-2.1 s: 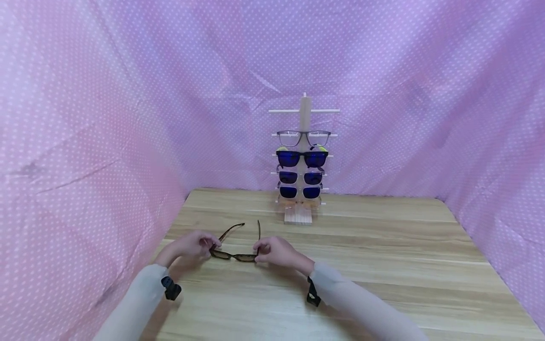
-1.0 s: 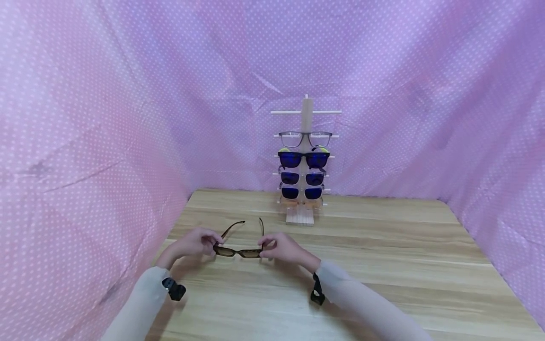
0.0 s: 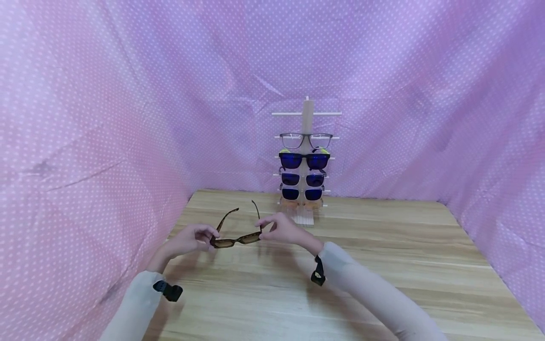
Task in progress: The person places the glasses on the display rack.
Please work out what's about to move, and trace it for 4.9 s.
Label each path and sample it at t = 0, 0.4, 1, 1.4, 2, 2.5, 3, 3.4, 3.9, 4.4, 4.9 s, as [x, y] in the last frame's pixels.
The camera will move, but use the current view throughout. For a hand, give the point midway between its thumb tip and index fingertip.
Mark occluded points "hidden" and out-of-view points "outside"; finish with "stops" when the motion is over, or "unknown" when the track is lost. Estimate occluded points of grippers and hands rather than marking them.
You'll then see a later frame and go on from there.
brown tortoiseshell sunglasses: [237, 241] [237, 233] [240, 223] [249, 216] [253, 196] [263, 181] [277, 171] [288, 165] [302, 157] [310, 154] [310, 144]
left hand: [210, 245] [210, 239] [215, 230] [218, 223] [218, 201] [226, 184] [240, 172] [252, 165] [266, 155] [273, 149] [276, 141]
right hand: [255, 233] [255, 223] [260, 211] [273, 204] [280, 186] [292, 171] [308, 162] [320, 154] [335, 150] [342, 145] [343, 138]

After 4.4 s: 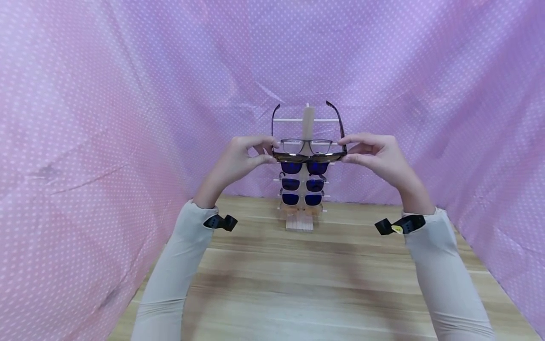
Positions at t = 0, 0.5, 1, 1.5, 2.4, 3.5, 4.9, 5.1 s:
brown tortoiseshell sunglasses: [310, 158] [310, 149] [310, 144] [309, 137] [309, 134] [310, 123] [309, 117] [309, 118]
left hand: [274, 154] [278, 146] [278, 140] [279, 133] [277, 129] [277, 119] [278, 115] [279, 114]
right hand: [342, 151] [342, 143] [340, 138] [339, 133] [337, 130] [338, 118] [336, 114] [337, 114]

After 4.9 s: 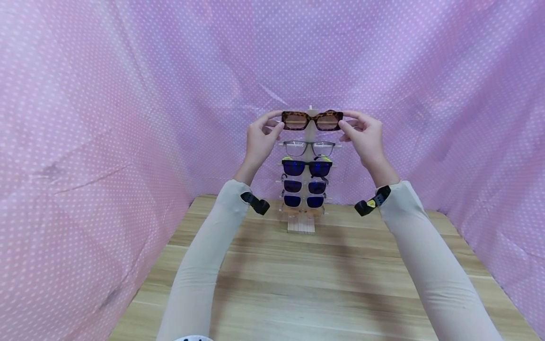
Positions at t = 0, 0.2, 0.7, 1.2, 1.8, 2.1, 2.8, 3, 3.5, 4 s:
left hand: [281, 116] [282, 116] [282, 115] [283, 115] [283, 114] [284, 114] [283, 113] [282, 114] [277, 118] [273, 128]
right hand: [339, 117] [340, 116] [340, 115] [341, 115] [340, 115] [340, 114] [341, 115] [341, 117] [345, 121] [350, 131]

